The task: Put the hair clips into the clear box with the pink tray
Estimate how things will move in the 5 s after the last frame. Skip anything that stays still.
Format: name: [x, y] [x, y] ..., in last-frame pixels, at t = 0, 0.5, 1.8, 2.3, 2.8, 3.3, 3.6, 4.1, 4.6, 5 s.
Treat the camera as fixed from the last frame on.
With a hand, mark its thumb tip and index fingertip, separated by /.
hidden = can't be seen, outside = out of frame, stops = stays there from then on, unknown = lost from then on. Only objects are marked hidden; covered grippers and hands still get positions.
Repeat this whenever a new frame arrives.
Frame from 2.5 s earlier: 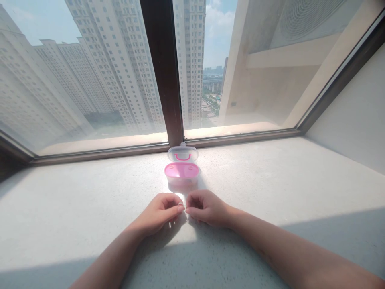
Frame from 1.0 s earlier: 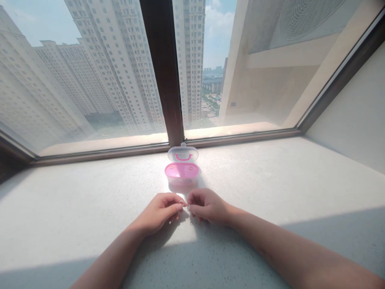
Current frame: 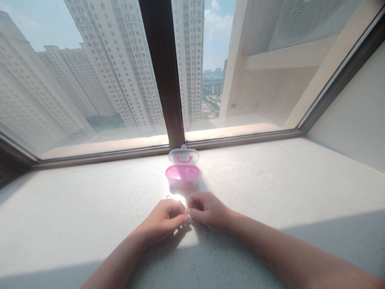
small thin metal hair clip: [188, 214] [188, 214] [178, 195] [170, 173] stops
small ring-shaped hair clip: [168, 197] [168, 197] [168, 197] [168, 197] [168, 197] [168, 197] [168, 197] [168, 197] [175, 200] [181, 202]
small ring-shaped hair clip: hidden hidden hidden [165, 207] [165, 207] [165, 207] [165, 207] [167, 205] [174, 207] [181, 209]
left hand: [188, 217]/[184, 223] [188, 217]/[184, 223] [176, 197]/[175, 200] [168, 175]/[170, 178] [169, 173]/[171, 176] [168, 172]/[167, 177] [165, 197]/[164, 193] [166, 202]/[167, 207] [185, 207]/[183, 214] [186, 209]/[185, 213]
right hand: [192, 214]/[194, 215] [192, 215]/[191, 214] [189, 210]/[188, 205] [189, 210]/[186, 201] [189, 210]/[186, 202] [190, 209]/[186, 205] [190, 210]/[186, 206] [189, 212]/[186, 210] [189, 211]/[185, 211] [191, 212]/[197, 219]

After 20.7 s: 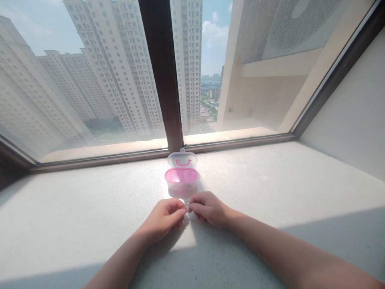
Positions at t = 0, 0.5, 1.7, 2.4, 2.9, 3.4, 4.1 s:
small ring-shaped hair clip: [188, 204] [188, 204] [185, 209] [183, 195] [181, 185] [187, 174] hidden
small ring-shaped hair clip: [186, 210] [187, 210] [185, 211] [183, 197] [181, 186] [187, 175] hidden
left hand: [186, 210]/[185, 218] [187, 210]/[184, 218] [187, 212]/[186, 220] [186, 210]/[184, 222] [180, 187]/[182, 190] [186, 174]/[182, 181] [192, 177]/[187, 184]
right hand: [192, 208]/[194, 216] [192, 208]/[194, 216] [189, 213]/[193, 222] [187, 216]/[194, 222] [186, 219]/[194, 224] [185, 218]/[193, 221] [184, 218]/[192, 221]

